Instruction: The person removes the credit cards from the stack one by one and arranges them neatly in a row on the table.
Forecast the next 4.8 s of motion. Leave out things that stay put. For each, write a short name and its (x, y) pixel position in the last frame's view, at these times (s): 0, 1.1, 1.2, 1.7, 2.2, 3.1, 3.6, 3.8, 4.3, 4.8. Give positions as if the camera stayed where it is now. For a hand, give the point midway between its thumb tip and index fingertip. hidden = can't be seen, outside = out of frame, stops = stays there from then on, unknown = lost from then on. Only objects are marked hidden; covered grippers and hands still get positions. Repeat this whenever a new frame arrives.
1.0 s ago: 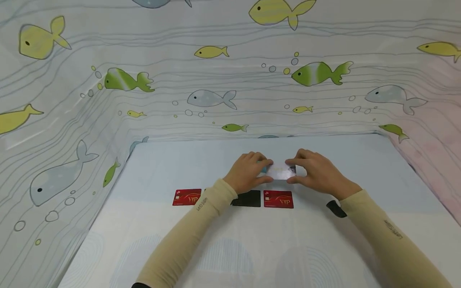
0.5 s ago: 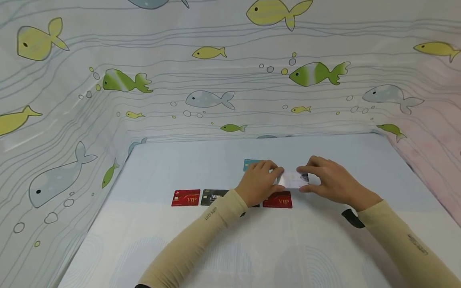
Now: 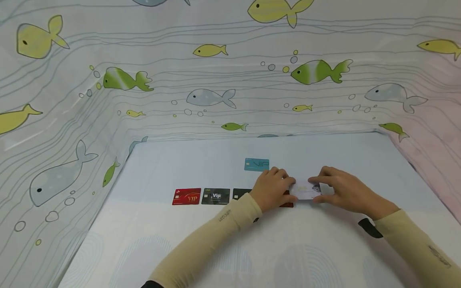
pale lavender VIP card: (306, 190) (311, 199) (311, 199) (310, 199) (306, 201) stops
left hand: (293, 191) (298, 199) (298, 200) (299, 199) (286, 181) (247, 162) stops
right hand: (308, 193) (314, 202) (314, 202) unknown

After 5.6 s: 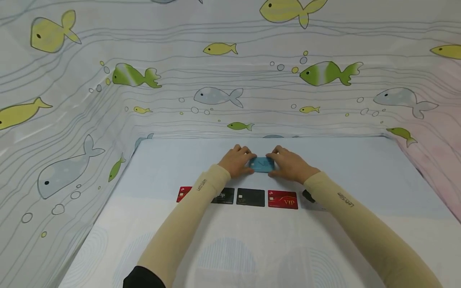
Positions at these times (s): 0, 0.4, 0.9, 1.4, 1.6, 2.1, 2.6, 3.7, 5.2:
teal blue VIP card: (262, 165) (262, 164) (262, 164) (263, 166) (265, 167) (276, 173) (292, 184) (329, 196) (357, 204)
left hand: (251, 164) (251, 163) (251, 164) (252, 167) (254, 168) (264, 174) (280, 184) (313, 196) (342, 205)
right hand: (264, 166) (263, 165) (263, 165) (265, 167) (267, 169) (280, 176) (297, 187) (333, 199) (361, 207)

